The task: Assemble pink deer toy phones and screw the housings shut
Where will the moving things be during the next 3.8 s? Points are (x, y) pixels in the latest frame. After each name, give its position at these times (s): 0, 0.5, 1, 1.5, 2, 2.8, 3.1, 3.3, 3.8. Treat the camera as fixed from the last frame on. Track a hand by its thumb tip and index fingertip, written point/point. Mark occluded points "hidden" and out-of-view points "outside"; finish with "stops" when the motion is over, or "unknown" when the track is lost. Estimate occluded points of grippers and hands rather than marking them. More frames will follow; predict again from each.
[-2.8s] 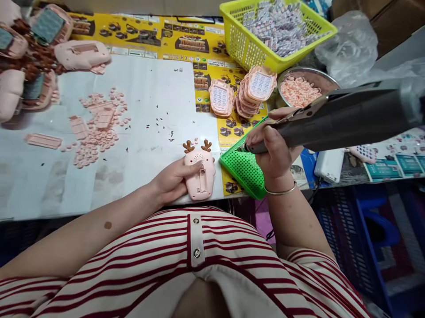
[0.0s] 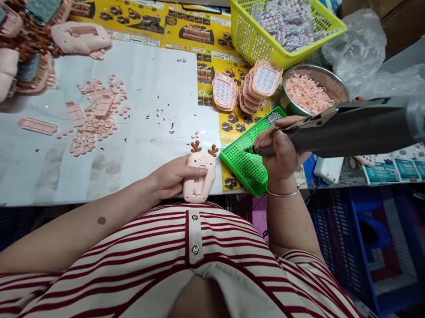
pink deer toy phone: (199, 175) (197, 182) (196, 181) (193, 183) (198, 174) (197, 179) (196, 181) (195, 172) (195, 161)
gray electric screwdriver: (339, 131) (337, 153) (310, 156) (317, 172) (353, 146) (319, 161) (303, 167) (356, 161) (335, 126)
left hand: (211, 172)/(212, 163) (209, 177)/(209, 170) (209, 181)/(208, 173) (208, 188)/(206, 181) (209, 169)/(209, 160) unknown
right hand: (276, 132)/(275, 125) (296, 147)/(295, 137) (221, 171)/(224, 148) (208, 192)/(215, 173) (299, 135)/(296, 126) unknown

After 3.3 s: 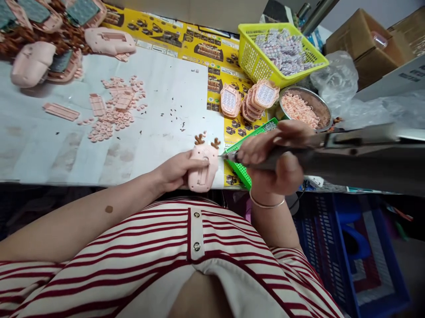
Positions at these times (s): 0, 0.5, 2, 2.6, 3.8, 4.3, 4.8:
pink deer toy phone: (203, 166) (203, 157) (201, 150) (201, 149) (203, 151) (205, 152) (201, 149)
gray electric screwdriver: (332, 159) (318, 136) (318, 166) (308, 148) (307, 143) (303, 160) (335, 170)
left hand: (212, 163)/(211, 158) (209, 162)/(211, 156) (208, 153)/(210, 146) (215, 150)/(209, 142) (217, 158)/(214, 149) (213, 154)/(214, 155) (206, 151)/(209, 147)
right hand: (270, 154)/(271, 131) (276, 133)/(275, 127) (256, 165)/(256, 148) (250, 143)/(251, 135) (241, 153)/(240, 140) (240, 168)/(243, 162) (298, 172)/(288, 151)

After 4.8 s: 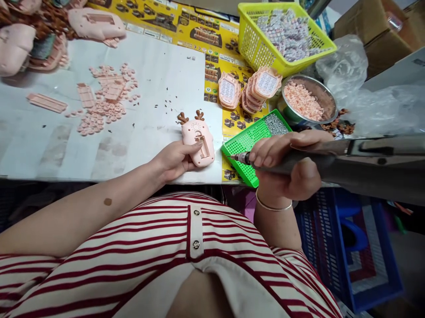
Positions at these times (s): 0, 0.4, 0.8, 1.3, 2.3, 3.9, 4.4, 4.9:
pink deer toy phone: (198, 142) (198, 142) (202, 143) (199, 143) (199, 140) (198, 171) (130, 154) (145, 164)
gray electric screwdriver: (342, 163) (316, 162) (298, 166) (337, 133) (330, 147) (316, 218) stops
left hand: (203, 144)/(207, 140) (206, 146)/(209, 141) (212, 148)/(210, 148) (206, 147)/(208, 144) (206, 144)/(208, 140) (189, 178)/(199, 163) (130, 165)/(156, 147) (123, 169)/(137, 145)
right hand: (301, 165)/(291, 141) (243, 166)/(244, 149) (227, 172)/(231, 163) (288, 124)/(283, 119) (290, 134)/(288, 127) unknown

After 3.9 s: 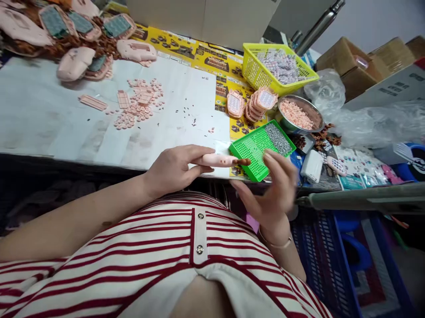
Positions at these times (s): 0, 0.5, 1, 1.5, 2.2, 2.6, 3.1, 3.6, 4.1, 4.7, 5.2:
pink deer toy phone: (216, 160) (170, 139) (178, 149) (171, 147) hidden hidden hidden hidden hidden hidden hidden
pink antlered housing with circuit board: (75, 64) (75, 64) (75, 64) (75, 64) (75, 64) (73, 51) (155, 130) (175, 168) (179, 170) (168, 138) (153, 125)
pink keypad front shell: (235, 102) (235, 102) (235, 102) (235, 102) (235, 102) (235, 102) (235, 102) (235, 102) (235, 102) (235, 102) (223, 87)
left hand: (208, 165)/(217, 154) (173, 145)/(186, 137) (166, 148)/(172, 134) (166, 141)/(172, 132) (94, 68)/(58, 43) (89, 63)/(75, 51) (136, 117)/(165, 121) (183, 169)/(188, 156) (185, 173)/(189, 164) (171, 142)/(181, 131) (155, 124)/(169, 116)

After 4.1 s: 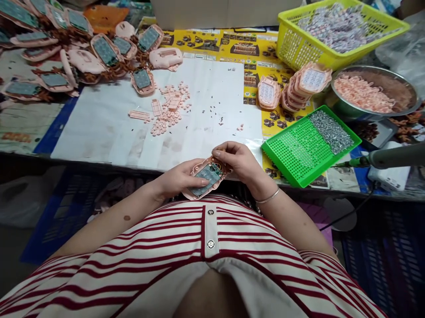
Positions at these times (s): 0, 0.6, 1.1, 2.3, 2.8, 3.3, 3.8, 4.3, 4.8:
pink antlered housing with circuit board: (207, 178) (195, 144) (178, 131) (183, 143) (193, 135) (199, 139) (204, 143) (206, 146) (202, 143)
pink keypad front shell: (268, 92) (268, 92) (251, 80) (216, 145) (209, 138) (208, 139) (210, 142) (209, 144) (201, 140)
left hand: (213, 181)/(217, 170) (198, 149)/(208, 137) (183, 132)/(196, 122) (180, 130)/(195, 121) (189, 111)/(200, 119) unknown
right hand: (211, 150)/(214, 153) (244, 98)/(248, 101) (255, 96)/(254, 97) (227, 149)/(211, 138) (202, 154)/(203, 136) (195, 160)/(204, 130) (204, 157)/(202, 149) (206, 159)/(203, 144) (208, 167)/(210, 143)

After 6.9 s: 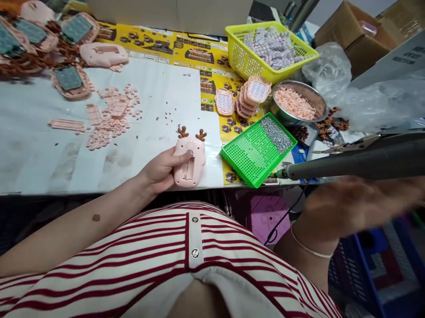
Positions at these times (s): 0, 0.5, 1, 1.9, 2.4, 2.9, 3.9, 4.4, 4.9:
gray electric screwdriver: (359, 162) (330, 107) (305, 102) (294, 119) (295, 129) (313, 105) (273, 118) (270, 110) hidden
pink antlered housing with circuit board: (189, 162) (203, 160) (204, 159) (204, 166) (203, 167) (204, 165) (202, 170) stops
left hand: (194, 152)/(195, 148) (211, 151)/(210, 149) (210, 152)/(212, 148) (214, 162)/(215, 154) (213, 162)/(214, 154) (212, 162)/(211, 154) (214, 166)/(212, 157) (213, 166)/(211, 159) (211, 168)/(211, 161)
right hand: (307, 177)/(276, 158) (283, 114)/(275, 108) (259, 114)/(253, 111) (245, 135)/(240, 123) (232, 145)/(226, 133) (268, 115)/(264, 109) (239, 130)/(229, 116) (223, 133)/(216, 121) unknown

